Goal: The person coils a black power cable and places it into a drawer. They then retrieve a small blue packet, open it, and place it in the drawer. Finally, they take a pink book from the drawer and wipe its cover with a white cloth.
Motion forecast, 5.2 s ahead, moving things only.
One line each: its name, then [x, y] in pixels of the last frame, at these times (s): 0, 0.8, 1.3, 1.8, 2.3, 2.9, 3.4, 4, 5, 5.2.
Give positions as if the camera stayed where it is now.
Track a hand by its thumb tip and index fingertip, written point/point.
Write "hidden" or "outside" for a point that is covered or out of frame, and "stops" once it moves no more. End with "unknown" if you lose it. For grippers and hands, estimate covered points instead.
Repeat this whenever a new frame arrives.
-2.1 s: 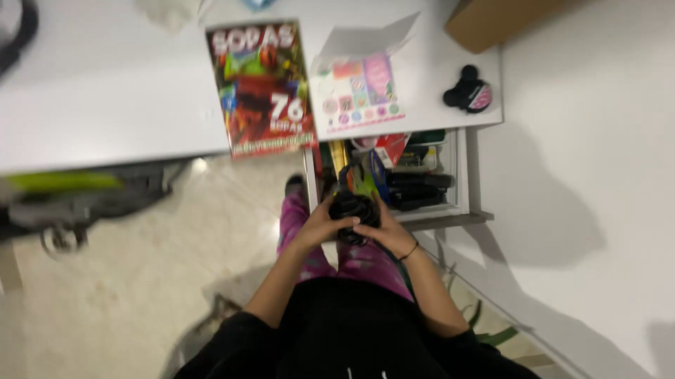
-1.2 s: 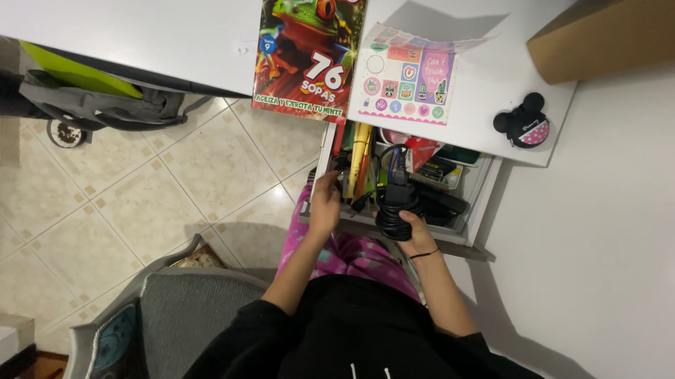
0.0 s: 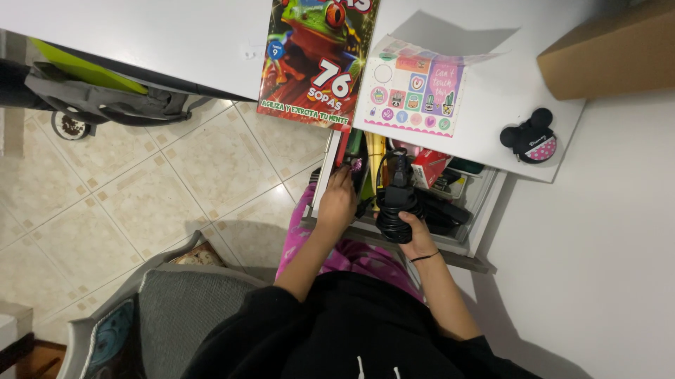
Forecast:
left hand: [353, 188]/[352, 172] [344, 207]/[342, 201] [343, 211]/[342, 207] [343, 206]/[342, 206] [342, 205]/[341, 205] [344, 207]/[340, 197] [345, 207]/[341, 207] [343, 194]/[345, 188] [351, 184]/[351, 188] [349, 185]/[348, 191]

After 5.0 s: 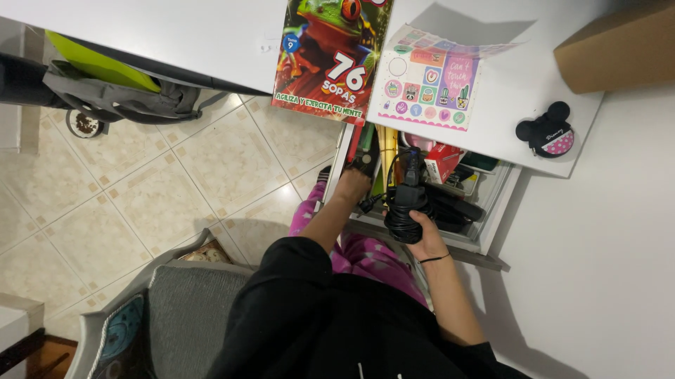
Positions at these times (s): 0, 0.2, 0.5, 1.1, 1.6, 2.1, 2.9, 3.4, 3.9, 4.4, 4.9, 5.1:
coiled black power cable with adapter: [407, 206] [408, 207] [409, 206] [407, 205] [405, 206] [406, 201] [407, 201] [369, 152] [366, 166] [367, 153] [363, 159] [363, 159]
left hand: [358, 184]/[358, 188] [356, 184]/[355, 191] [356, 183]/[355, 189] [355, 182]/[355, 188] [351, 185]/[355, 187] [328, 196]/[333, 193] [350, 196]/[351, 197] [341, 197]/[343, 199] [341, 196]/[342, 197] [344, 197]/[344, 197] [347, 202]/[337, 189] [345, 205]/[344, 187]
right hand: [406, 210]/[404, 195] [406, 209]/[404, 195] [406, 210]/[405, 198] [406, 207]/[402, 194] [404, 210]/[402, 196] [408, 205]/[403, 194] [405, 195]/[397, 191] [356, 157]/[391, 153] [350, 178]/[371, 196] [355, 159]/[363, 183] [370, 190]/[372, 204] [358, 178]/[365, 192]

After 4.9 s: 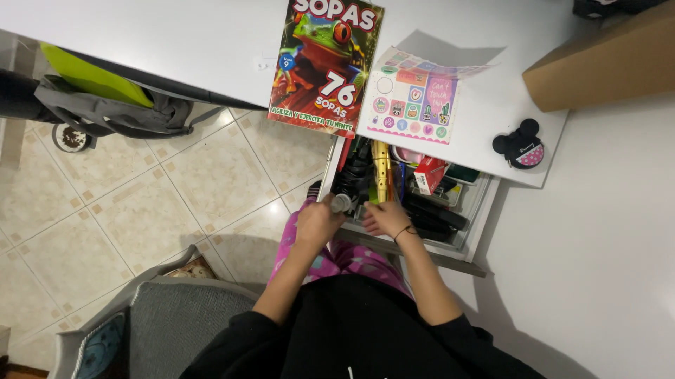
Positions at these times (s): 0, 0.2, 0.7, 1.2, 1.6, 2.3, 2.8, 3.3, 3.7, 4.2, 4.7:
small white bottle with grey cap: [341, 203] [349, 204] [356, 210] [334, 206] [334, 206] [334, 206] [334, 206] hidden hidden hidden hidden
left hand: [341, 214]/[331, 203] [340, 217]/[338, 200] [327, 199]/[327, 193] [326, 199]/[328, 197] [325, 201]/[327, 198] [327, 198]/[328, 197] [324, 186]/[325, 198] [225, 116]/[234, 127] [191, 65]/[201, 79] [219, 8]/[217, 18] [224, 8]/[220, 16]
right hand: [363, 203]/[364, 216] [352, 191]/[358, 206] [353, 218]/[359, 199] [342, 224]/[340, 216] [348, 216]/[358, 204] [357, 217]/[362, 201] [339, 200]/[350, 217] [260, 125]/[268, 130] [254, 84]/[254, 81] outside outside

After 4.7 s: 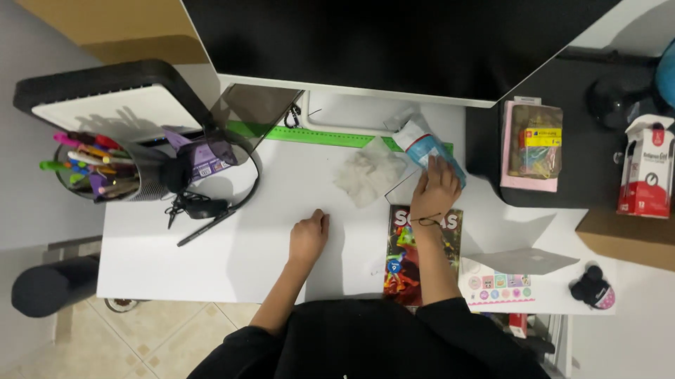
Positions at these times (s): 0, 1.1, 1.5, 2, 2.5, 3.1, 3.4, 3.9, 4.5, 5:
blue and white packet: [428, 151] [336, 196] [340, 206] [346, 206] [353, 212] [356, 206] [360, 213] [355, 214] [357, 212] [350, 213]
left hand: [325, 219]/[321, 224] [323, 207]/[321, 219] [317, 207]/[319, 207] [331, 198]/[331, 197] [329, 198]/[330, 202] [332, 195]/[330, 200] [344, 198]/[341, 199] [341, 199]/[348, 187] [339, 210]/[353, 177] [345, 207]/[336, 177]
right hand: [426, 171]/[431, 158] [335, 204]/[342, 186] [351, 205]/[347, 200] [346, 200]/[344, 199] [350, 208]/[347, 220] [354, 216]/[350, 225] [356, 210]/[351, 217] [358, 207]/[354, 206] [358, 206]/[354, 209] [351, 209]/[352, 206]

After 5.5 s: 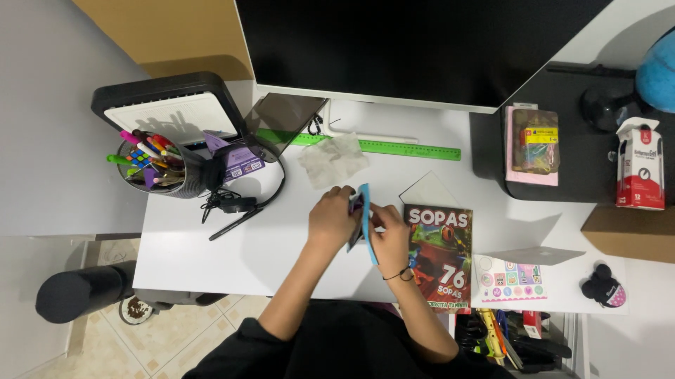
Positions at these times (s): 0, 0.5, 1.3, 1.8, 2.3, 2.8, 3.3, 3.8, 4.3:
blue and white packet: [363, 220] [391, 185] [366, 169] stops
yellow recorder bundled with paintbrushes and sticks: [491, 332] [491, 332] [491, 332] [491, 332] [491, 332] [491, 332] [491, 332] [486, 328] [502, 349]
left hand: [358, 213]/[351, 196] [369, 219]/[368, 187] [338, 187]/[335, 179] [360, 251]/[350, 263] [372, 302]/[366, 316] [432, 329]/[425, 338] [445, 358]/[439, 333] [449, 356]/[439, 332] [487, 352]/[471, 340]
right hand: [367, 215]/[368, 205] [397, 196]/[406, 182] [396, 238]/[402, 226] [409, 285]/[414, 284] [461, 348]/[442, 373] [517, 351]/[512, 371] [487, 360]/[486, 342] [465, 354]/[474, 335] [479, 375]/[477, 378]

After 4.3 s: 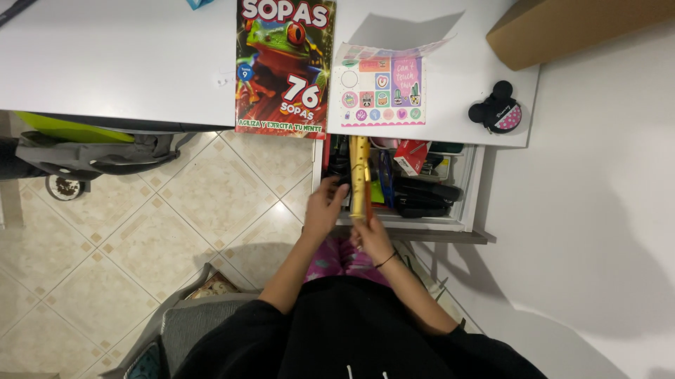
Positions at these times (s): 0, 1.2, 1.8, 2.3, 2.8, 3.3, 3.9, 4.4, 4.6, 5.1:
yellow recorder bundled with paintbrushes and sticks: [360, 179] [360, 209] [356, 219] [365, 229] [357, 225] [349, 208] [334, 190] [335, 177] stops
white desk drawer with grey front: [399, 186] [399, 186] [396, 192] [397, 208] [393, 222] stops
small black product box: hidden hidden hidden hidden [418, 179] [418, 179] [418, 179] [422, 178] [417, 192] [402, 226]
left hand: [348, 185]/[341, 179] [326, 204]/[328, 199] [343, 234]/[346, 207] [343, 257]/[345, 237] [341, 282]/[343, 259] [332, 244]/[331, 236] [329, 235]/[323, 204] [337, 231]/[330, 202] [338, 230]/[330, 201] [332, 211]/[329, 202]
right hand: [352, 217]/[352, 222] [352, 211]/[365, 195] [349, 238]/[363, 222] [359, 245]/[367, 229] [348, 242]/[360, 222] [339, 225]/[359, 204] [341, 207]/[344, 202] [414, 191]/[443, 174] [412, 200]/[438, 187] [427, 216]/[420, 200]

